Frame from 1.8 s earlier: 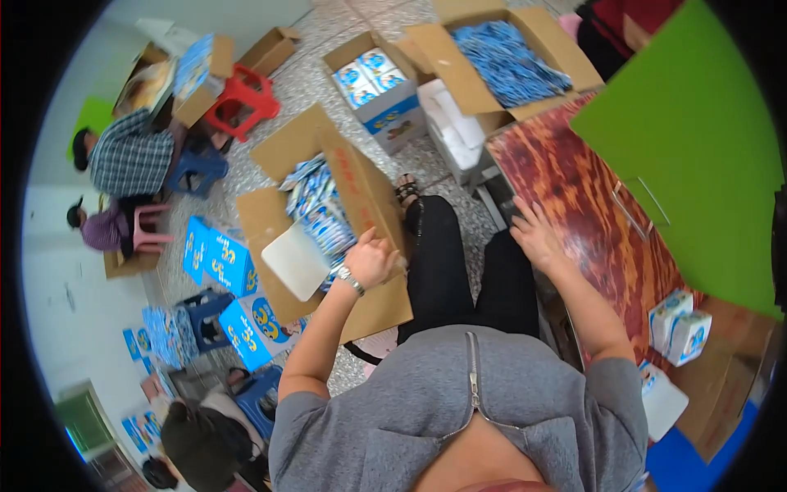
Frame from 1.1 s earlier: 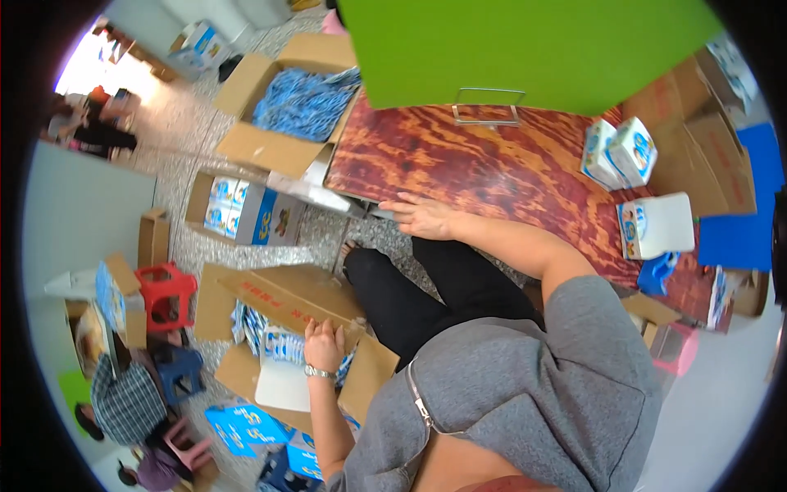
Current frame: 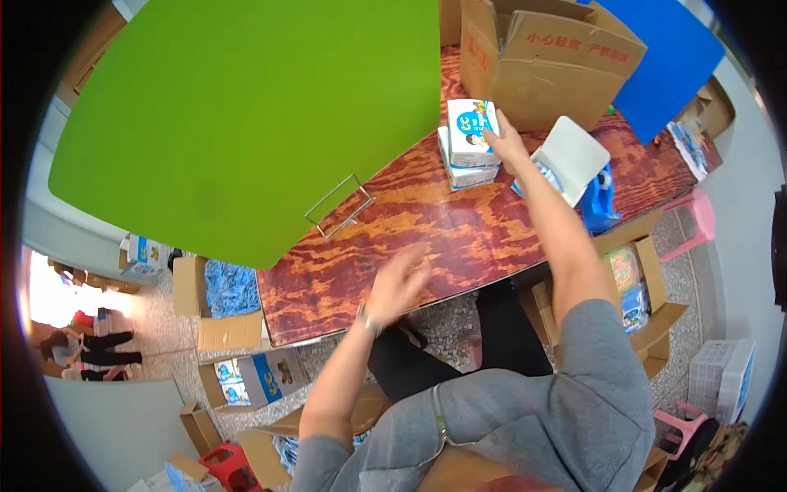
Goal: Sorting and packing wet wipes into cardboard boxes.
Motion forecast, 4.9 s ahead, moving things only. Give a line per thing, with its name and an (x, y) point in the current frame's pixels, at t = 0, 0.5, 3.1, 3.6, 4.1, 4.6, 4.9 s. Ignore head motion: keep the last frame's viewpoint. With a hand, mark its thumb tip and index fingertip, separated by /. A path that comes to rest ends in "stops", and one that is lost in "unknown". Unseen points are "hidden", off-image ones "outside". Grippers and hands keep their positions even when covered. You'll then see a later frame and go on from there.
stack of closed blue and white product boxes: (471, 141) (458, 151) (272, 292) stops
small display box with open white lid: (551, 172) (551, 172) (474, 170) (452, 215) (445, 227) (441, 240) (441, 240)
left hand: (422, 271)/(415, 247) (449, 158)/(426, 151) (508, 324)/(508, 319) (476, 269)/(475, 248) (451, 269)/(453, 253) (557, 113)/(558, 108) (490, 28)/(474, 21)
right hand: (478, 125)/(498, 109) (471, 144)/(464, 140) (512, 193)/(505, 189) (497, 231)/(485, 226) (632, 80)/(632, 80) (572, 196)/(576, 154) (599, 193)/(595, 156)

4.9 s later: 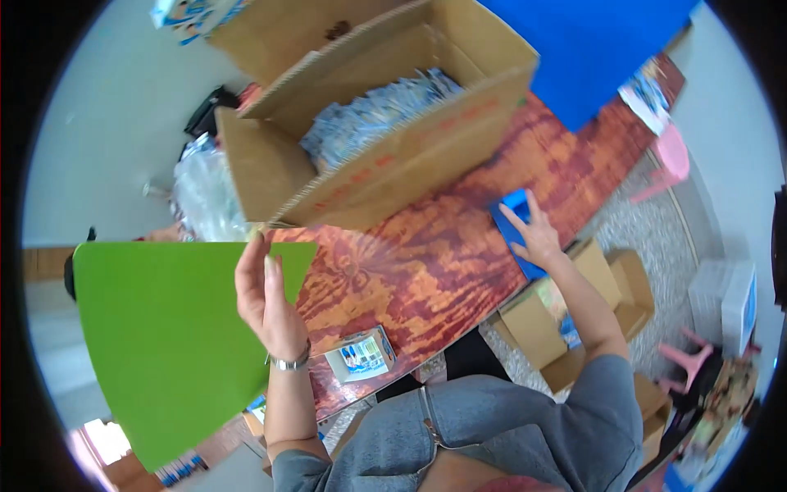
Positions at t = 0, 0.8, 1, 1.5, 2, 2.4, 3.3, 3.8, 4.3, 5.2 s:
small display box with open white lid: (362, 355) (362, 355) (362, 355) (362, 355) (362, 355) (362, 355) (358, 357) (355, 358) (345, 359) (320, 339)
large cardboard carton with red lettering: (381, 123) (370, 114) (372, 88) (387, 87) (389, 102) (415, 135) stops
bunch of blue and white sachets: (363, 357) (363, 357) (363, 357) hidden hidden hidden (354, 371) (353, 357) (348, 345) (396, 317)
left hand: (271, 260)/(257, 237) (273, 212)/(266, 204) (310, 201)/(298, 193) (350, 140)/(366, 153) (344, 163)/(350, 164) (374, 296)/(367, 282) (392, 368)/(388, 366) (406, 382)/(406, 373) (387, 381)/(383, 372) (346, 357)/(342, 343)
right hand: (518, 242)/(505, 205) outside outside (389, 49)/(352, 40) (381, 113)/(338, 111) (459, 346)/(434, 338) (360, 353)/(362, 336) (373, 351)/(352, 321) (370, 336)/(352, 317) (414, 311)/(396, 281)

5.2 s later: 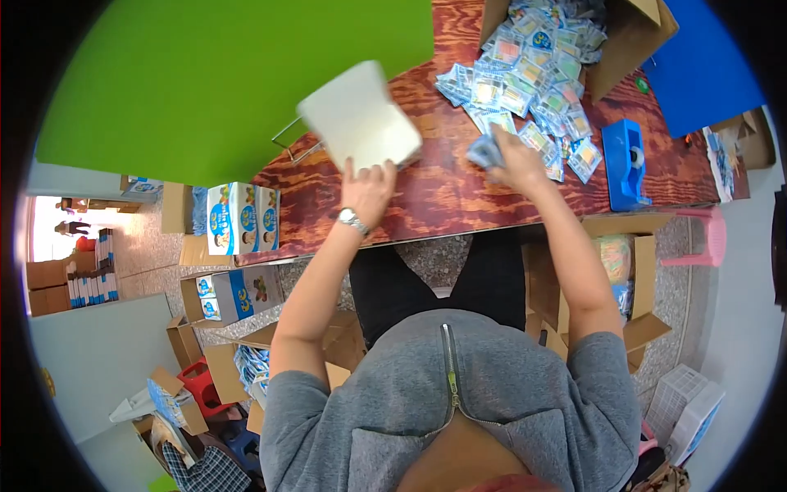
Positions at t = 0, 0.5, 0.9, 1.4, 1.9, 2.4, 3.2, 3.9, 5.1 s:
small display box with open white lid: (373, 133) (321, 168) stops
bunch of blue and white sachets: (486, 153) (486, 165) (490, 165) (492, 161) (452, 208) (461, 209) (460, 207) stops
left hand: (380, 181)/(388, 161) (394, 200)/(396, 180) (480, 166)/(471, 163) (469, 164)/(461, 148) (435, 217)/(443, 192) (436, 220)/(449, 201) (438, 211)/(452, 197) (439, 211)/(458, 171) (439, 218)/(455, 185)
right hand: (495, 172)/(497, 128) (497, 159)/(506, 136) (501, 160)/(502, 140) (511, 157)/(510, 134) (477, 185)/(482, 160) (490, 170)/(492, 150) (466, 181)/(463, 155) (474, 177)/(469, 162) (576, 163)/(602, 171)

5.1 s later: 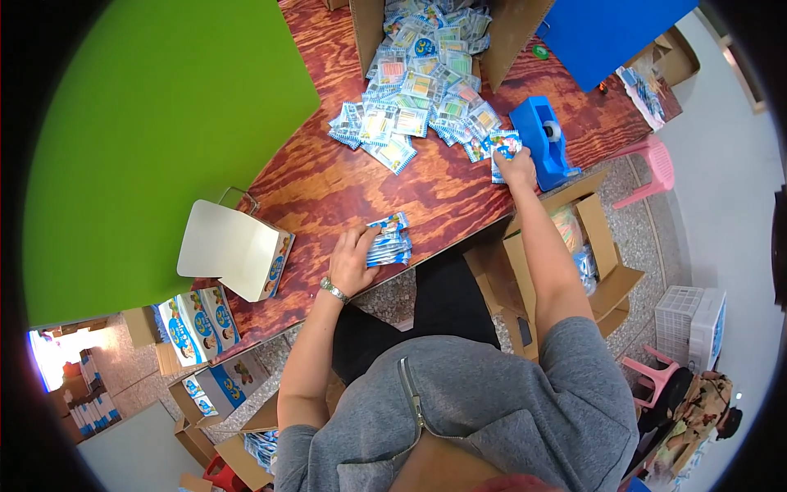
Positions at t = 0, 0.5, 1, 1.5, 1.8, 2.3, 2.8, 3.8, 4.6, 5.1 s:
small display box with open white lid: (248, 256) (248, 256) (248, 256) (248, 256) (248, 256) (248, 256) (248, 256) (274, 247) (261, 261) (262, 260)
bunch of blue and white sachets: (389, 241) (389, 242) (390, 243) (390, 249) (395, 239) (383, 226) (375, 230) (278, 245) (266, 263) (266, 263)
left hand: (374, 263)/(379, 227) (375, 265)/(379, 228) (374, 269)/(379, 231) (375, 271)/(381, 235) (382, 262)/(388, 227) (390, 248)/(362, 198) (390, 243)/(348, 185) (311, 285)/(308, 280) (306, 296)/(302, 283) (382, 233)/(368, 208)
right hand: (495, 156)/(524, 152) (497, 138)/(515, 110) (500, 131)/(482, 107) (478, 129)/(457, 111) (394, 201)/(368, 168) (382, 194)/(379, 194) (399, 251)/(365, 201) (302, 257)/(269, 223) (377, 216)/(363, 186) (391, 187)/(394, 167)

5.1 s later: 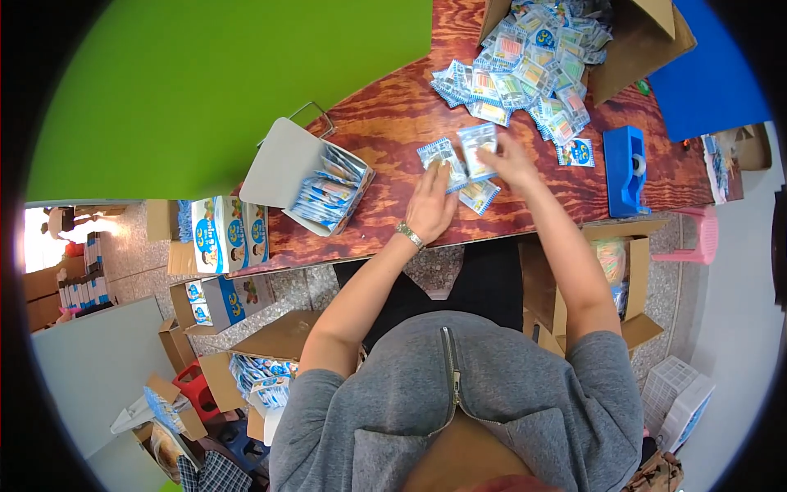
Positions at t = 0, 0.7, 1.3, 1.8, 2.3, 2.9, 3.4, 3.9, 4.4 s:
bunch of blue and white sachets: (461, 162) (459, 184) (506, 84) (484, 82) (446, 159) (453, 197) (439, 216) stops
left hand: (450, 198)/(443, 169) (423, 203)/(420, 182) (427, 203)/(425, 185) (427, 205)/(425, 187) (450, 182)/(425, 135) (448, 210)/(439, 190) (437, 227)/(426, 209) stops
right hand: (473, 156)/(479, 138) (473, 186)/(477, 163) (501, 92)/(511, 75) (478, 83)/(494, 68) (463, 170)/(449, 138) (446, 112)/(443, 86) (487, 129)/(502, 112) (471, 111)/(467, 87) (497, 116)/(505, 95)

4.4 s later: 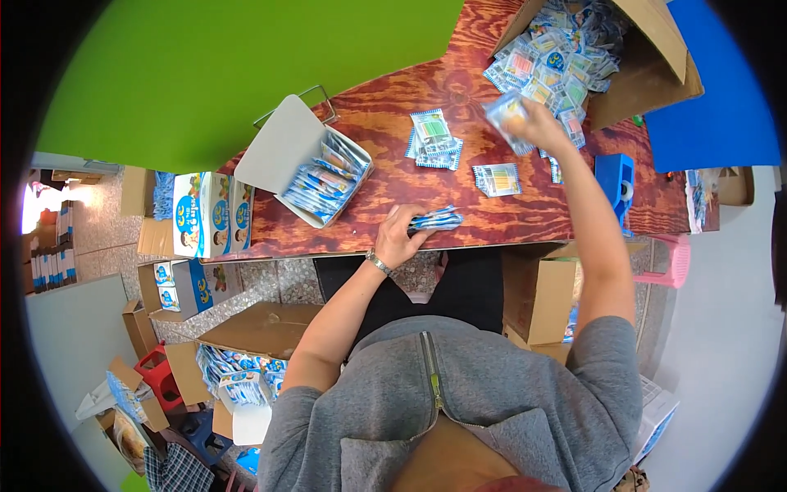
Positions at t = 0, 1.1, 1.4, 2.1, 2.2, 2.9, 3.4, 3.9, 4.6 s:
left hand: (431, 229)/(424, 213) (433, 229)/(425, 211) (434, 227)/(427, 209) (435, 226)/(434, 194) (434, 223)/(435, 192) (433, 226)/(429, 201) stops
right hand: (504, 129)/(514, 111) (423, 136)/(446, 109) (441, 124)/(453, 84) (445, 191)/(441, 186) (441, 182)/(439, 181) (427, 162)/(424, 134) (559, 160)/(556, 144) (564, 190)/(566, 164) (550, 156)/(541, 130)

